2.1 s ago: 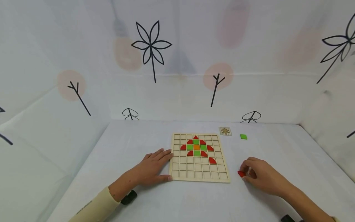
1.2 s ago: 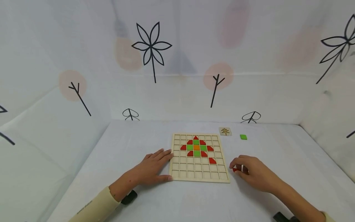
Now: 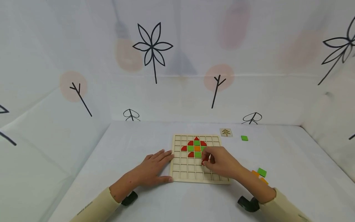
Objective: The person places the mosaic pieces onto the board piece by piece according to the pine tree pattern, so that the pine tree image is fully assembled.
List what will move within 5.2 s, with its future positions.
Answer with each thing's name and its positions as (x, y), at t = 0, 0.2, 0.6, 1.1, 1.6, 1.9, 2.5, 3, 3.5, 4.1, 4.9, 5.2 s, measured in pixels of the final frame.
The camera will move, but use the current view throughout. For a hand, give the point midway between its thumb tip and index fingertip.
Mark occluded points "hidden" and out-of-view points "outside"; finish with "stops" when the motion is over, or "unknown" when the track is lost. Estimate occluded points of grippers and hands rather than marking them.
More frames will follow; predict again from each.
red quarter-circle tile: (204, 163) (200, 162) (190, 160) (184, 160) stops
right hand: (209, 163) (205, 162) (196, 161) (189, 160) (188, 160) (188, 161) (192, 163) (208, 166) (231, 166) (257, 163) (265, 170) (268, 171)

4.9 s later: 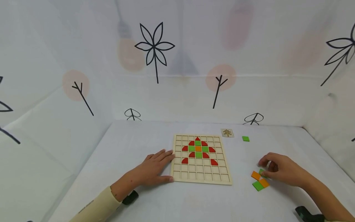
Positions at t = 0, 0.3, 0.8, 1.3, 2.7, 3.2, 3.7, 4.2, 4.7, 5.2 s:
green square tile: (262, 172) (264, 171) (262, 168) (250, 165) (198, 152) (191, 156) (192, 160) stops
right hand: (266, 172) (269, 173) (267, 169) (253, 167) (203, 153) (197, 156) (197, 159) (196, 160) (200, 159) (216, 160)

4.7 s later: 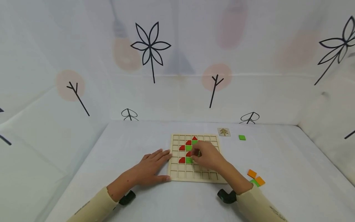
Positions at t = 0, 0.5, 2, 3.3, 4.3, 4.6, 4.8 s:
orange square tile: (260, 181) hidden (259, 181) (264, 173) (250, 166) (240, 164) (231, 160)
right hand: (197, 158) (213, 159) (263, 177) (268, 175) (254, 169) (246, 166) (237, 162)

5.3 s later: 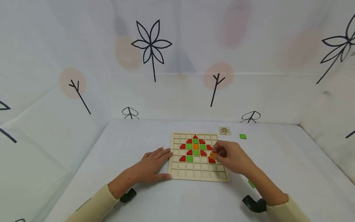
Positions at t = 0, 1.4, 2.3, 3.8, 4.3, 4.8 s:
orange square tile: (214, 155) (197, 158) stops
right hand: (219, 156) (203, 158) (215, 161) (260, 182) (260, 184) (254, 184)

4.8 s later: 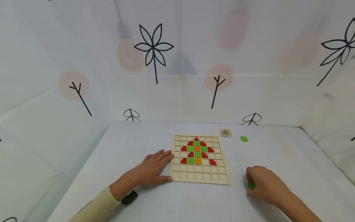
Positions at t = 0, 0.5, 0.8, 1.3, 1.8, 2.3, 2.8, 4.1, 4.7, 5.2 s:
green square tile: (251, 184) (242, 181) (236, 176) (221, 166) (210, 162) (205, 160) stops
right hand: (256, 187) (245, 182) (239, 177) (223, 169) (212, 164) (208, 163) (207, 163) (241, 158) (251, 157) (249, 147)

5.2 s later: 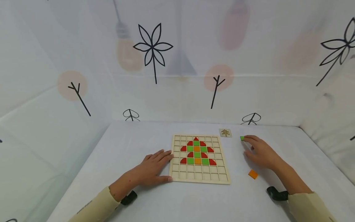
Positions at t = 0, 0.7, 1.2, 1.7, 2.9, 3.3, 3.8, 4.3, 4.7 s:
green square tile: (243, 138) (246, 146) (246, 149) (243, 150) (213, 156) (208, 162) (198, 166) stops
right hand: (248, 147) (250, 148) (249, 151) (247, 150) (219, 157) (212, 162) (205, 167) stops

